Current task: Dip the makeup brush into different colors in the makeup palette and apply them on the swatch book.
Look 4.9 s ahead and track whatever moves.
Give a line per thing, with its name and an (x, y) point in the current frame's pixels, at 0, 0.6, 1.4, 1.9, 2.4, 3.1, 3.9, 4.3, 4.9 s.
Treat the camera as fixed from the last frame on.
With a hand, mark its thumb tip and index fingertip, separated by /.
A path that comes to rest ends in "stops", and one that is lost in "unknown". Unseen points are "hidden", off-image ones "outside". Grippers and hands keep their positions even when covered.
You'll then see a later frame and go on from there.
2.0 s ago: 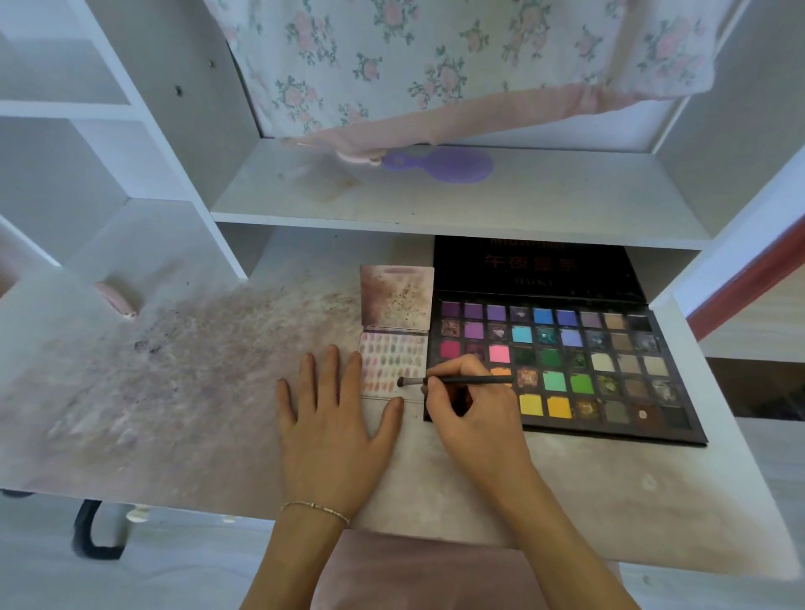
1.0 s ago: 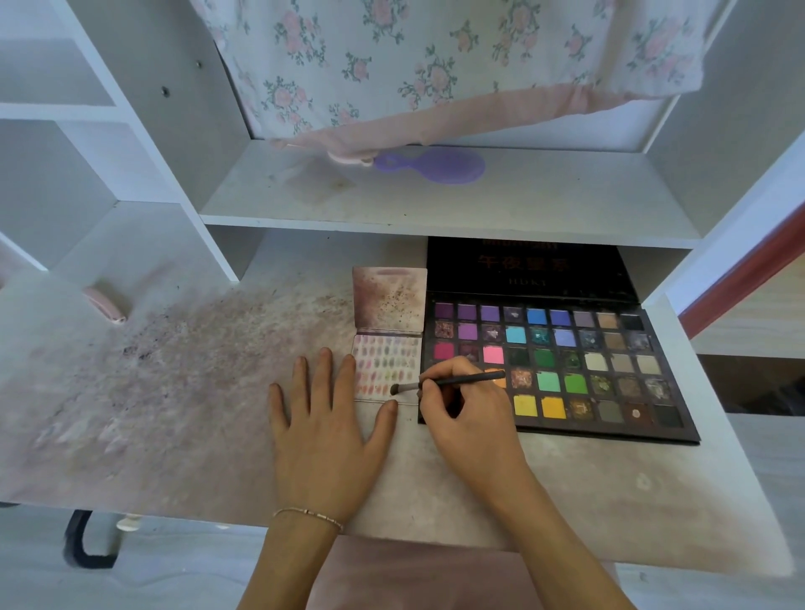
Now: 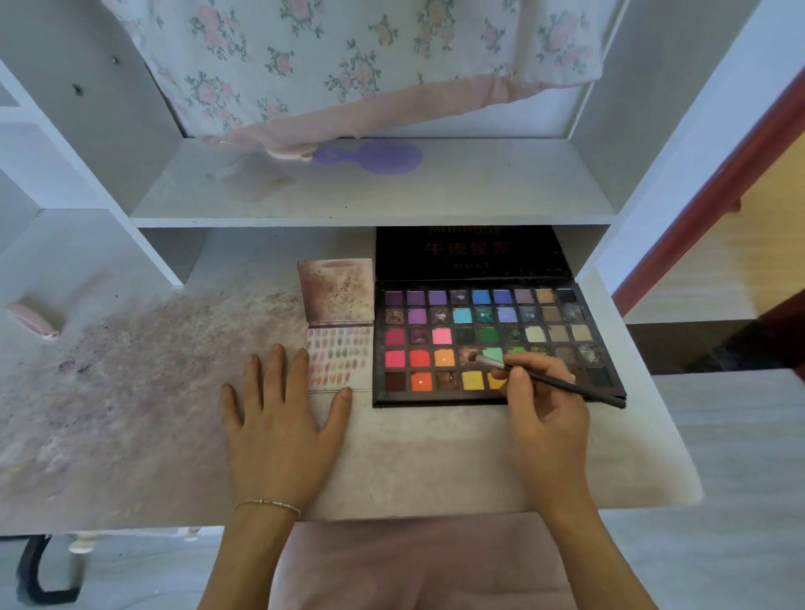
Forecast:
black makeup brush: (546, 379) (655, 397) (649, 399) (479, 380) (402, 364) (398, 370) (448, 366) (580, 404) (652, 405)
right hand: (506, 368)/(502, 361) (607, 379)/(606, 373) (597, 380)/(594, 377) (435, 382)/(432, 384) (375, 366)/(371, 366) (370, 373)/(366, 372) (417, 359)/(403, 346) (539, 385)/(535, 367) (616, 382)/(616, 383)

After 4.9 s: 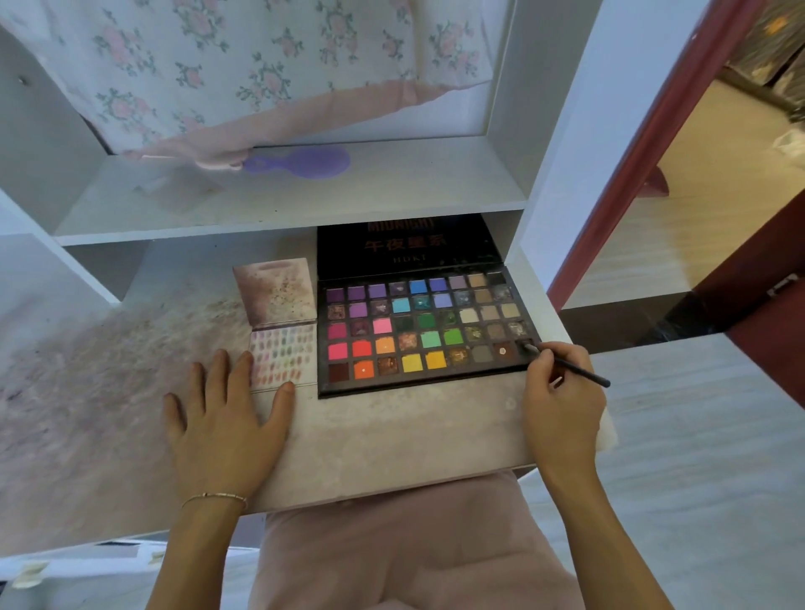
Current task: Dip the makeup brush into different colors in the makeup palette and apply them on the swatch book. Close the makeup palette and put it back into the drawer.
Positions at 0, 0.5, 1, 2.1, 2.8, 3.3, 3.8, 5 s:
black makeup brush: (567, 365) (574, 366) (421, 359) (314, 343) (313, 348) (327, 323) (352, 315) (187, 329)
small swatch book: (280, 325) (280, 325) (280, 325) (280, 325) (280, 325) (281, 324) (282, 325) (188, 347)
left hand: (283, 383)/(245, 349) (285, 380)/(244, 348) (280, 378)/(236, 344) (283, 378)/(238, 341) (281, 381)/(240, 340) (269, 366)/(225, 329) (247, 257)/(263, 257) (190, 358)/(188, 327)
right hand: (539, 349)/(535, 348) (541, 349)/(539, 348) (409, 352)/(397, 353) (324, 357)/(319, 356) (324, 360)/(318, 363) (342, 340)/(331, 339) (343, 336)/(338, 349) (218, 313)/(228, 296)

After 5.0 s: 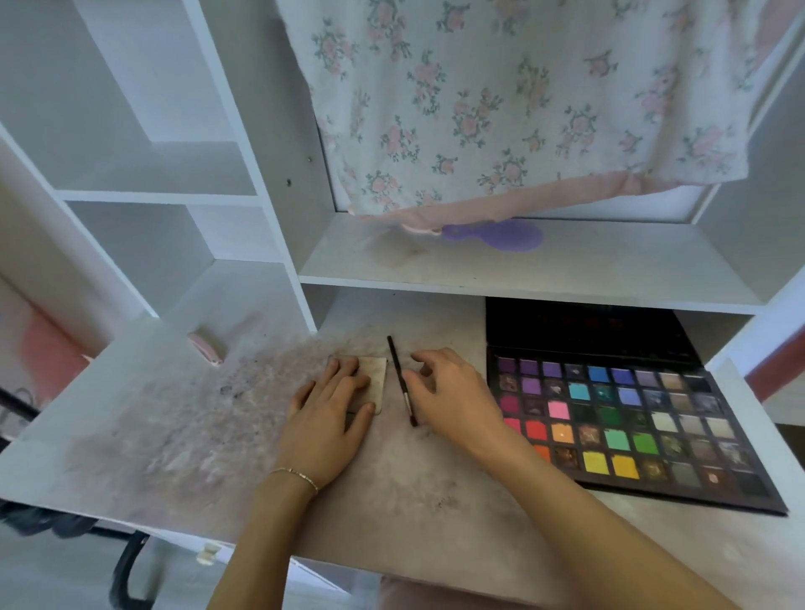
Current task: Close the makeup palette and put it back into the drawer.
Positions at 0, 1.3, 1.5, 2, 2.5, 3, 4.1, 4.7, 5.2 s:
black makeup brush: (401, 380) (390, 366) stops
large black eyeshadow palette: (609, 397) (541, 442) (540, 438) (532, 441) (529, 462) (561, 491) (548, 459) (546, 426) (547, 422)
small swatch book: (362, 384) (365, 355) (355, 359) stops
white desk drawer: hidden hidden hidden hidden hidden hidden outside outside (496, 577)
left hand: (370, 397)/(370, 366) (385, 331)/(385, 313) (471, 366)/(455, 326) (483, 382)/(448, 341) (455, 347)/(436, 323) (457, 373)/(447, 370) (435, 496)/(436, 466) (524, 577)/(509, 545) (509, 574)/(492, 595)
right hand: (405, 362)/(410, 346) (564, 379)/(554, 356) (606, 384)/(606, 356) (644, 366)/(657, 357) (647, 379)/(657, 363) (672, 393)/(674, 371) (677, 532)/(666, 478) (572, 505)/(565, 454) (571, 503)/(563, 448)

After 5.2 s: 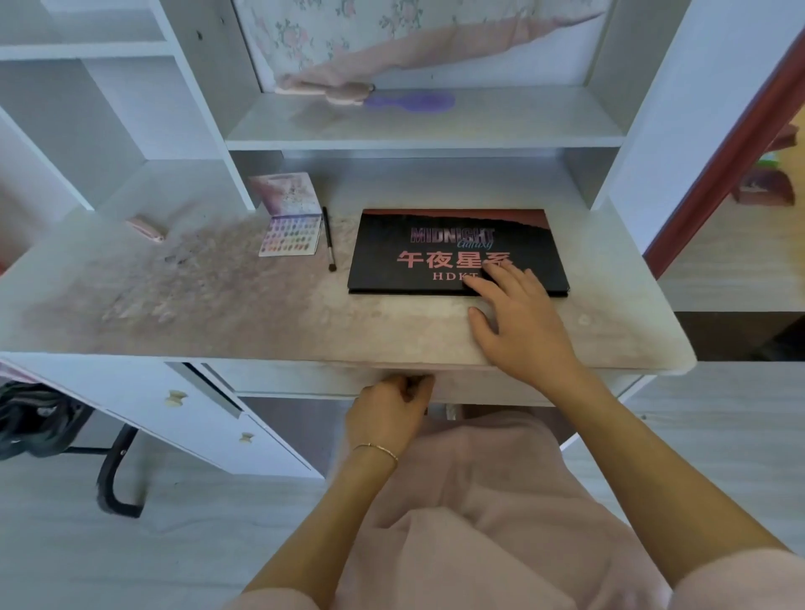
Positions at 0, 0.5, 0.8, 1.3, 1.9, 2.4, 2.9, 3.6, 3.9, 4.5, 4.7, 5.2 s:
large black eyeshadow palette: (457, 252) (457, 252) (457, 252) (457, 252) (457, 252) (455, 253) (452, 308) (414, 353) (341, 415) (325, 457) (348, 429) (379, 434)
white desk drawer: (421, 384) (417, 401) (417, 413) (420, 413) (424, 465) (416, 468) stops
left hand: (428, 373)/(417, 395) (417, 409)/(400, 452) (420, 420)/(396, 440) (402, 399)/(392, 387) (417, 500)/(405, 476) (392, 317)/(401, 310) (378, 342)/(371, 331) (284, 356)/(292, 331) (176, 362)/(192, 344) (176, 436)/(194, 454) (231, 409)/(235, 398) (302, 411)/(298, 392)
right hand: (470, 304)/(466, 267) (474, 307)/(466, 272) (467, 355)/(458, 329) (466, 394)/(461, 378) (482, 501)/(484, 492) (483, 286)/(470, 269) (454, 381)/(465, 327) (408, 399)/(401, 369) (341, 365)/(338, 310) (286, 459)/(272, 425) (323, 456)/(309, 412) (374, 448)/(366, 409)

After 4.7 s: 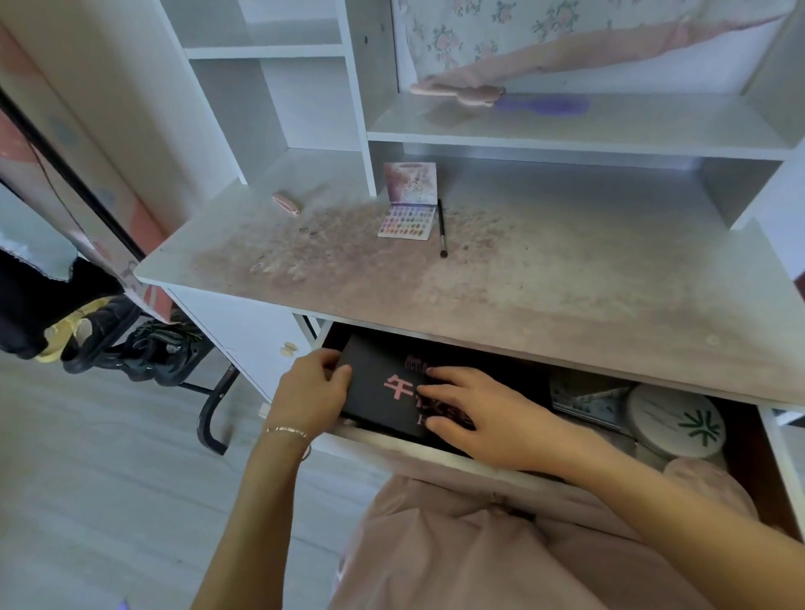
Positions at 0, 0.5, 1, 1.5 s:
large black eyeshadow palette: (440, 400) (471, 409) (475, 396) hidden
white desk drawer: (516, 453) (516, 453) (507, 451) (509, 385)
left hand: (344, 360)/(346, 352) (404, 374)/(399, 357) (410, 391)/(416, 369) (436, 319)/(434, 294)
right hand: (422, 415)/(409, 376) (471, 418)/(463, 383) (493, 455)/(515, 439) (517, 356)/(514, 326)

